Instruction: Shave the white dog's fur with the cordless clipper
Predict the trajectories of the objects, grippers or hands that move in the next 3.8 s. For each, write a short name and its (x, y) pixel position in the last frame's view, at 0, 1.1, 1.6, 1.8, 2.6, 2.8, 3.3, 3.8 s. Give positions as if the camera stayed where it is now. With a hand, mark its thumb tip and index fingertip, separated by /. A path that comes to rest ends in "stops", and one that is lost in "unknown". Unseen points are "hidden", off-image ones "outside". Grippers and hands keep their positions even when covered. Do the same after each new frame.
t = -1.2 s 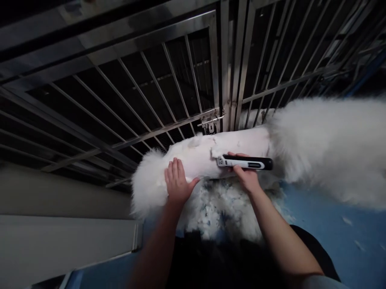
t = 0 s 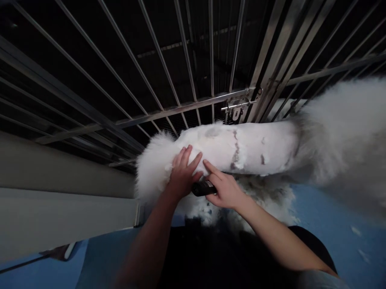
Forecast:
black and white cordless clipper: (204, 187) (213, 180) (229, 172) (238, 168) (238, 168) (240, 168) (285, 152) (257, 138)
left hand: (202, 171)/(201, 155) (203, 169)/(204, 154) (207, 168)/(209, 156) (215, 165)/(217, 154) (217, 159)/(217, 155) (217, 158)/(217, 155) (247, 178)/(243, 160) (250, 179)/(247, 157)
right hand: (208, 191)/(204, 184) (215, 186)/(213, 177) (226, 180)/(227, 174) (232, 178)/(233, 171) (232, 176)/(231, 166) (233, 176)/(232, 169) (271, 146)/(271, 145) (242, 137)/(242, 135)

